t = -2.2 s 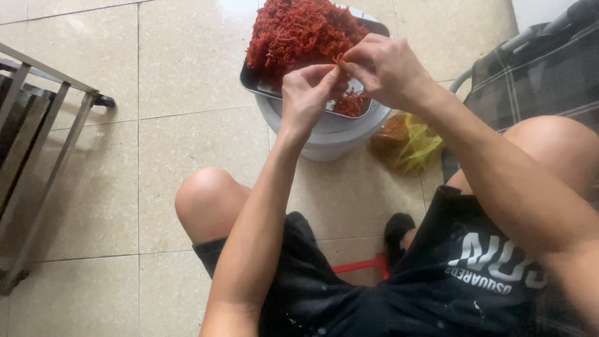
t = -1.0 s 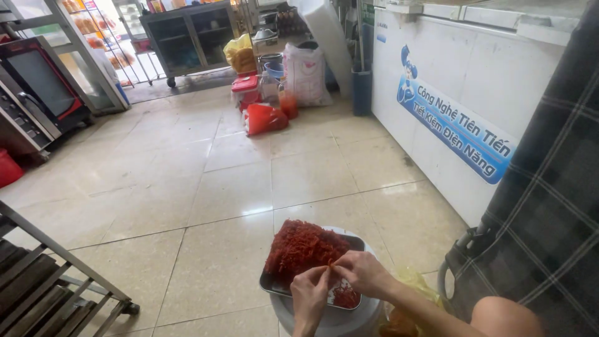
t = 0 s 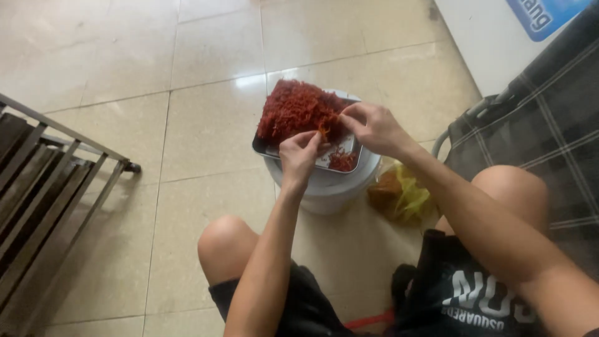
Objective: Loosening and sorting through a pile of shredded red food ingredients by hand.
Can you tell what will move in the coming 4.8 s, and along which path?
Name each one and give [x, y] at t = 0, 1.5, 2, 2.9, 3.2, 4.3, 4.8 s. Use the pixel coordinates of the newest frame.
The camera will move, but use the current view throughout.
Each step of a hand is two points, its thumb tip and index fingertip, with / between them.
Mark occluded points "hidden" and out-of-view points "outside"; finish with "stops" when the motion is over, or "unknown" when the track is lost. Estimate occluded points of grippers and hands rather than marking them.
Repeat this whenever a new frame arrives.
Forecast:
small orange-red clump of shredded food: [327, 126] [324, 132] [329, 132] [326, 136] stops
left hand: [319, 134]/[318, 133] [313, 138]/[312, 135] [328, 140]/[328, 138] [327, 141]/[330, 140] stops
right hand: [339, 122]/[339, 118] [339, 128]/[336, 129] [333, 137]/[330, 137] [334, 139]/[330, 137] [335, 141]/[334, 140] [336, 142]/[334, 140] [341, 137]/[338, 134]

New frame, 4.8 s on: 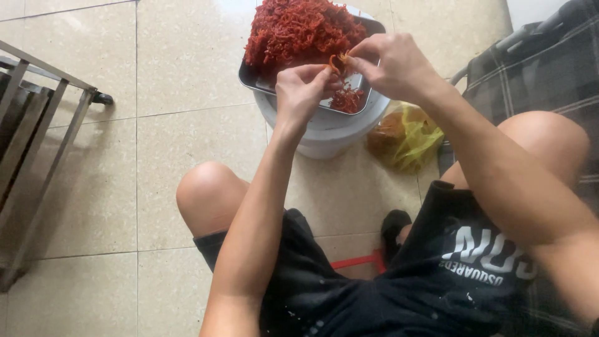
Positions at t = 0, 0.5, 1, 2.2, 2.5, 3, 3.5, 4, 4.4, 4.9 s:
small orange-red clump of shredded food: [338, 63] [337, 68] [342, 61] [333, 61] [333, 64] [336, 65] [336, 66] [335, 63] [351, 50] [334, 64]
left hand: [329, 70]/[333, 69] [334, 76]/[335, 80] [336, 67]/[339, 64] [332, 71]/[338, 70] [330, 73]/[338, 74] [334, 75]/[337, 74] [334, 76]/[338, 71] [332, 74]/[336, 67] [314, 70]/[316, 67] [318, 71]/[320, 64]
right hand: [352, 62]/[348, 57] [344, 70]/[344, 70] [350, 64]/[346, 56] [343, 66]/[339, 65] [345, 68]/[340, 67] [345, 67]/[345, 71] [344, 71]/[341, 72] [344, 68]/[343, 67] [360, 55]/[355, 49] [352, 69]/[348, 66]

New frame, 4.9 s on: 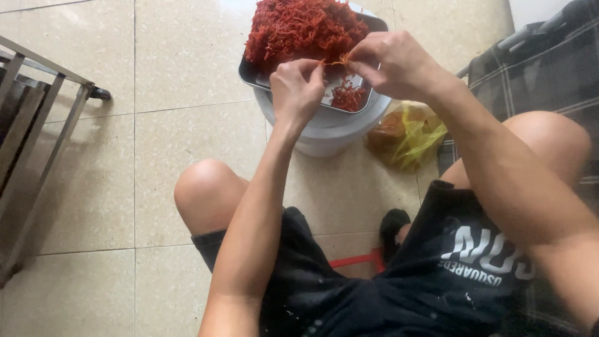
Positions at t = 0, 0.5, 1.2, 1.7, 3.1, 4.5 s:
small orange-red clump of shredded food: [335, 62] [342, 80] [342, 77] hidden hidden hidden
stringy red piece of shredded food: hidden hidden hidden hidden [351, 34] [350, 54]
left hand: [319, 68]/[321, 62] [332, 79]/[328, 76] [326, 87]/[334, 79] [327, 81]/[329, 78] [335, 67]/[326, 46] [335, 59]/[333, 55]
right hand: [353, 67]/[349, 63] [360, 73]/[350, 68] [358, 72]/[345, 63] [366, 68]/[351, 65] [363, 38]/[361, 26] [375, 41]/[364, 31]

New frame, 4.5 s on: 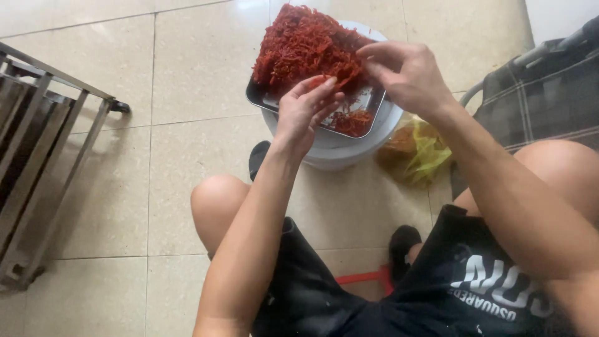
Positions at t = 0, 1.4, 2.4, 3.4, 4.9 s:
right hand: [368, 66]/[358, 55] [343, 80]/[348, 82] [346, 72]/[347, 77] stops

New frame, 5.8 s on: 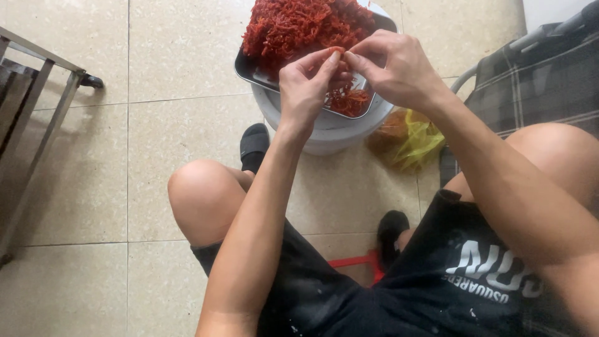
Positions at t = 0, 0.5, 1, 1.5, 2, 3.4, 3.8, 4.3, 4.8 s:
stringy red piece of shredded food: [342, 56] [342, 59] [347, 65] [338, 68] [352, 55] [338, 67] [336, 66] [338, 64] [340, 58]
left hand: [338, 56]/[340, 49] [339, 65]/[340, 51] [332, 66]/[338, 68] [332, 69]/[335, 44] [347, 63]/[349, 53] [333, 49]/[343, 65] [332, 50]/[342, 68] [334, 50]/[345, 71] [335, 58]/[342, 58]
right hand: [348, 57]/[348, 57] [349, 61]/[349, 64] [363, 61]/[362, 58] [343, 66]/[346, 66] [357, 45]/[356, 51] [352, 59]/[349, 55] [343, 65]/[340, 57] [343, 61]/[342, 63] [349, 58]/[342, 52]

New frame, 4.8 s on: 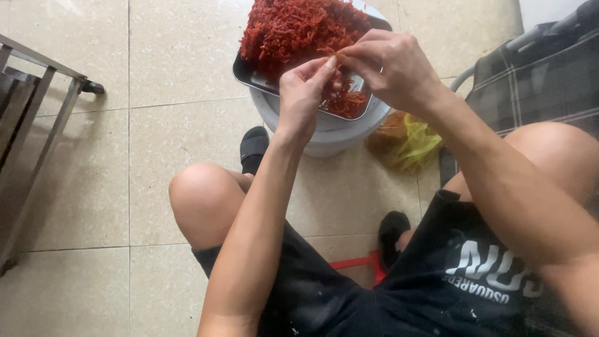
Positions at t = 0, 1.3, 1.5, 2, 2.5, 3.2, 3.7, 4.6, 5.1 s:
stringy red piece of shredded food: [337, 61] [341, 64] [341, 65] [333, 67] [341, 73] [339, 70] [337, 80] [339, 66] [347, 65]
left hand: [331, 61]/[339, 60] [339, 67]/[344, 65] [338, 67]/[345, 68] [327, 76]/[336, 75] [339, 77]/[341, 75] [323, 64]/[323, 71] [322, 60]/[336, 70] [332, 66]/[334, 55] [337, 67]/[341, 63]
right hand: [346, 60]/[339, 55] [348, 62]/[346, 65] [348, 57]/[346, 63] [378, 17]/[378, 24] [343, 61]/[342, 63] [358, 68]/[360, 62] [354, 69]/[354, 67] [348, 65]/[346, 61] [353, 52]/[353, 53]

